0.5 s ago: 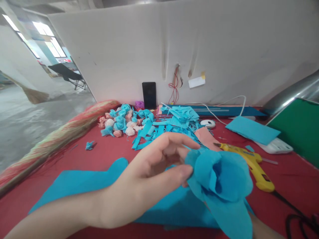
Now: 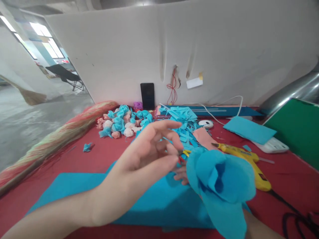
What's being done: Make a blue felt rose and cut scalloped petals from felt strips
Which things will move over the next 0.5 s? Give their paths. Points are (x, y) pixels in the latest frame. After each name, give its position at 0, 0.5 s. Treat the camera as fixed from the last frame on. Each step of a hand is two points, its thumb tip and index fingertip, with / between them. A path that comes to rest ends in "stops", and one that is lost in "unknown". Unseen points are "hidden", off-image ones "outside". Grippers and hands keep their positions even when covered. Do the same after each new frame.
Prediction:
blue felt rose with loose petals: (245, 160) (267, 145)
left hand: (176, 156)/(182, 127) (157, 125)/(157, 113)

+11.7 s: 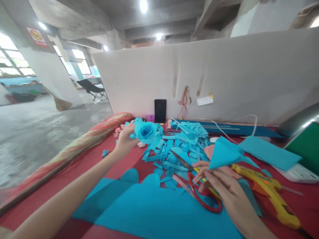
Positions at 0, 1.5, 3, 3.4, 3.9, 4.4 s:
blue felt rose with loose petals: (224, 154) (219, 154) (195, 175) (180, 163) (178, 168) (175, 166)
blue felt rose with tight spiral: (146, 132) (153, 130) (155, 133) stops
left hand: (144, 136)/(142, 136) (151, 124)/(151, 122) (192, 204)/(192, 213) (188, 190)/(187, 197) (166, 146)/(170, 154) (177, 153)/(178, 157)
right hand: (202, 171)/(197, 181) (200, 172)/(193, 178) (187, 203)/(182, 220) (185, 202)/(182, 212) (202, 174)/(205, 188) (202, 187)/(197, 173)

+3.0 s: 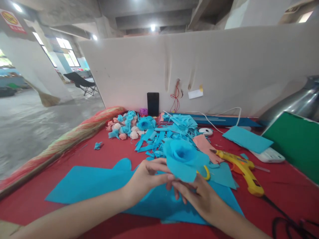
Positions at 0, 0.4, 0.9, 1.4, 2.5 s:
blue felt rose with loose petals: (181, 158) (169, 148) (167, 153) (166, 155) (152, 129)
red and yellow handled scissors: (203, 173) (203, 173) (203, 173) (186, 165) (196, 162)
left hand: (177, 180)/(177, 187) (174, 169)/(173, 175) (156, 134)/(160, 141) (168, 143)/(169, 147) (155, 132)/(137, 144)
right hand: (173, 181)/(169, 195) (171, 180)/(169, 189) (188, 157)/(190, 169) (190, 171)/(187, 159) (187, 162)/(186, 159)

